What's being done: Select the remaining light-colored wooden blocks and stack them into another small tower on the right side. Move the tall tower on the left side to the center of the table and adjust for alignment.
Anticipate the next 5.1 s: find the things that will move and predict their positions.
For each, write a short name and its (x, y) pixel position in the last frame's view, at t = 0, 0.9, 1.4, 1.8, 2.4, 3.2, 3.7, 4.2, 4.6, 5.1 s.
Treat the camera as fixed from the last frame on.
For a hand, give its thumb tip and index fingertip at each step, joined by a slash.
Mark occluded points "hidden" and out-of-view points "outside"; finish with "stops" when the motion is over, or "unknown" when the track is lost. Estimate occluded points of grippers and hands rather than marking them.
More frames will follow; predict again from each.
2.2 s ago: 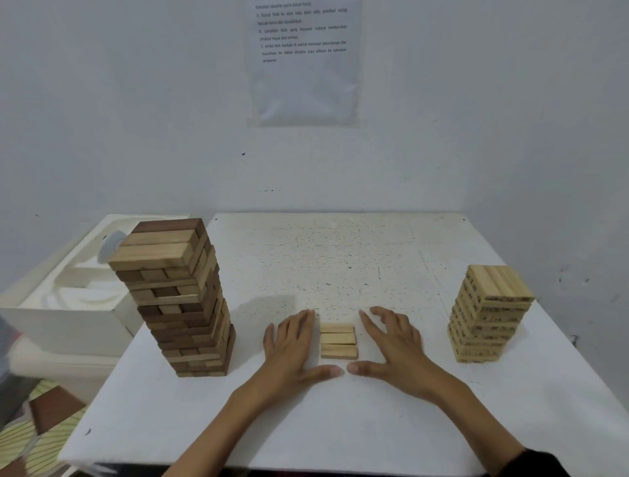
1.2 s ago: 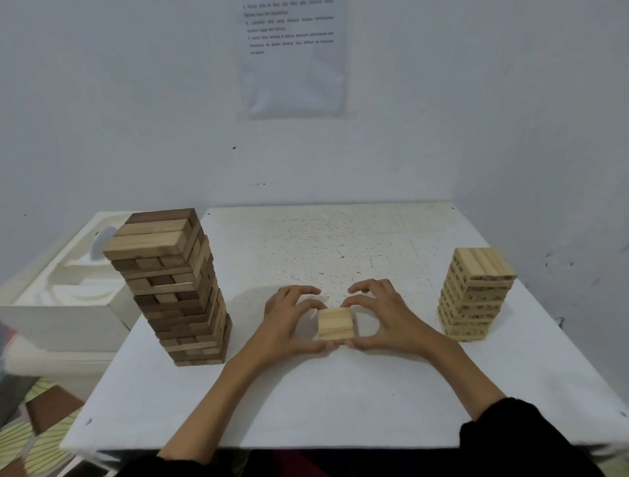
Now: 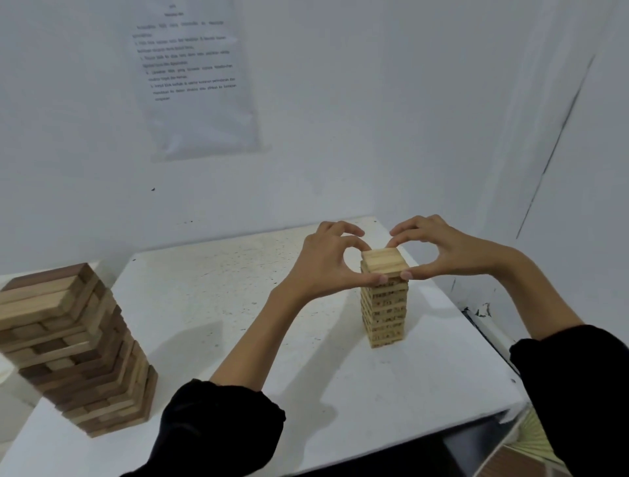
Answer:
tall dark and light wooden block tower: (79, 356) (79, 356) (79, 356) (79, 356) (79, 356) (84, 351) (95, 350) (101, 348) (92, 352) (97, 350)
left hand: (386, 276)/(372, 249) (378, 265)/(367, 235) (242, 304)/(254, 293) (99, 438)/(120, 435) (24, 399)/(87, 364) (82, 416)/(90, 368) (103, 425)/(102, 377) (110, 423)/(109, 372) (91, 418)/(99, 356) (97, 404)/(99, 355)
right hand: (403, 278)/(384, 250) (389, 261)/(375, 232) (260, 310)/(249, 284) (187, 389)/(173, 358) (109, 429)/(145, 344) (110, 426)/(114, 349) (107, 417)/(114, 354) (106, 426)/(121, 352) (105, 405)/(131, 311) (108, 400)/(121, 319)

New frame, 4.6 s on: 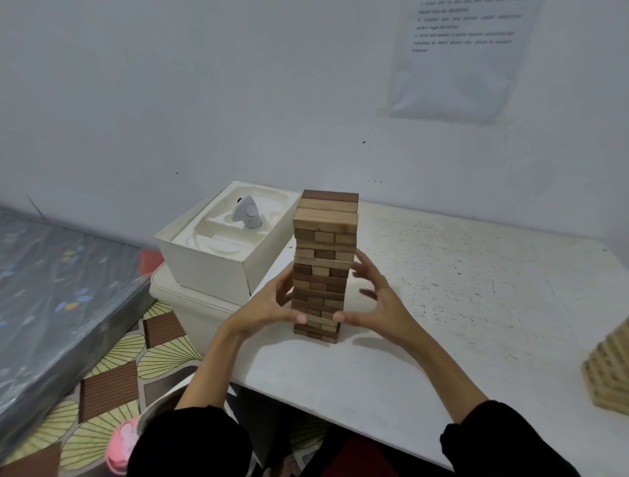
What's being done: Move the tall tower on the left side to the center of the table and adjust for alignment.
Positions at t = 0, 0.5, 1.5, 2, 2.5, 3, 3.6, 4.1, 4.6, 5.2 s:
left hand: (312, 321)/(316, 273) (318, 312)/(318, 272) (263, 261)/(308, 260) (274, 267)/(326, 273) (293, 265)/(335, 274) (307, 323)/(304, 283) (310, 314)/(312, 277) (317, 314)/(321, 277) (320, 312)/(325, 282) (308, 292)/(321, 267)
right hand: (330, 318)/(352, 248) (321, 312)/(341, 251) (370, 271)/(335, 264) (361, 275)/(317, 271) (356, 275)/(315, 276) (346, 294)/(338, 276) (323, 322)/(342, 278) (321, 311)/(339, 272) (318, 317)/(336, 275) (316, 307)/(342, 262)

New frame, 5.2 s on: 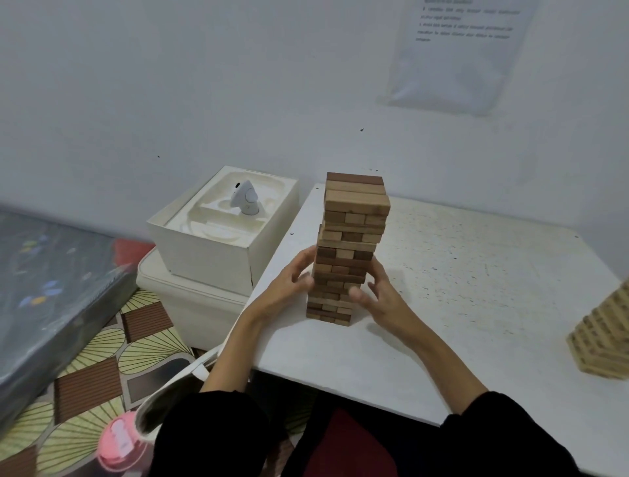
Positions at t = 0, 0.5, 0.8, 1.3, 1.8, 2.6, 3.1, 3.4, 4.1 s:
left hand: (330, 275)/(333, 252) (328, 293)/(327, 257) (329, 289)/(329, 257) (291, 216)/(318, 210) (283, 212)/(324, 213) (341, 269)/(327, 214) (337, 282)/(330, 235) (330, 279)/(327, 242) (331, 275)/(327, 243)
right hand: (338, 290)/(353, 246) (342, 291)/(353, 250) (339, 291)/(352, 257) (390, 235)/(383, 219) (379, 238)/(338, 229) (348, 270)/(365, 213) (345, 281)/(359, 240) (347, 281)/(360, 242) (347, 279)/(358, 246)

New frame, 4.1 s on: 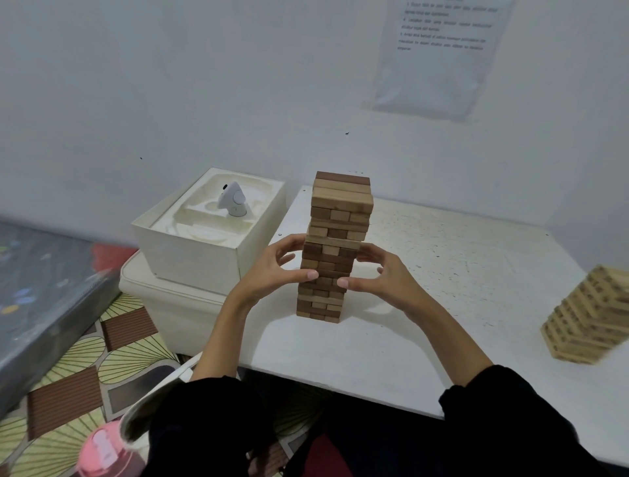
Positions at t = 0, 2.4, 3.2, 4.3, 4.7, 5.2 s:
left hand: (321, 272)/(316, 241) (314, 190)/(325, 176) (324, 260)/(306, 197) (313, 319)/(320, 272) (291, 263)/(320, 266) (283, 265)/(320, 267)
right hand: (336, 276)/(347, 244) (362, 198)/(379, 175) (347, 254)/(372, 194) (314, 319)/(332, 261) (355, 276)/(348, 264) (348, 272)/(338, 263)

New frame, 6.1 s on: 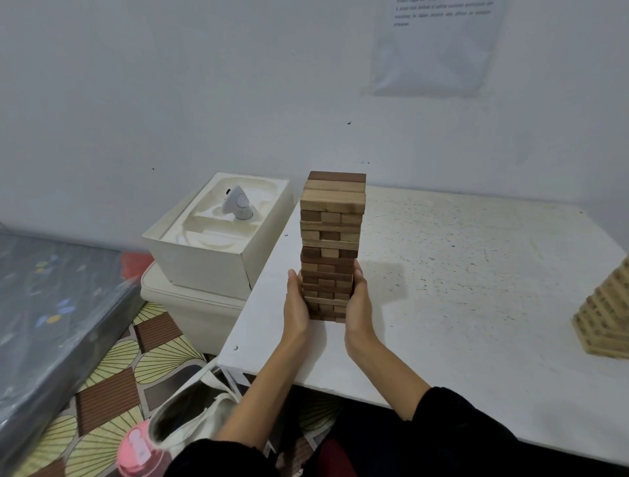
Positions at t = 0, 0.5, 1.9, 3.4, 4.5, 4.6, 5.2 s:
tall dark and light wooden block tower: (330, 251) (371, 238) (443, 203) (441, 197) stops
left hand: (295, 271)/(329, 272) (344, 256)/(373, 255) (419, 219)/(438, 220) (431, 249)/(418, 223) (429, 247)/(425, 221) stops
right hand: (355, 271)/(335, 254) (390, 257)/(365, 247) (458, 220)/(437, 214) (428, 250)/(437, 222) (430, 254)/(432, 230) (430, 253)/(432, 229) (426, 244)/(430, 222)

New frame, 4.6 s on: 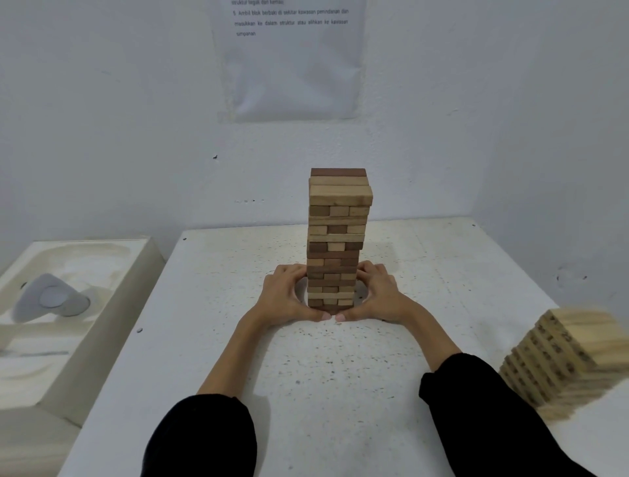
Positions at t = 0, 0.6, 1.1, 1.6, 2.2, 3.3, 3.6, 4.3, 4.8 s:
left hand: (331, 314)/(326, 273) (335, 309)/(324, 271) (334, 307)/(328, 271) (333, 298)/(323, 253) (329, 244)/(314, 204) (330, 243)/(310, 216) (329, 240)/(314, 212) (329, 231)/(311, 194) (334, 204)/(314, 164)
right hand: (334, 320)/(335, 278) (327, 308)/(331, 269) (328, 306)/(332, 270) (336, 297)/(336, 252) (344, 244)/(341, 205) (337, 249)/(340, 206) (337, 244)/(340, 209) (339, 230)/(344, 176) (348, 200)/(345, 164)

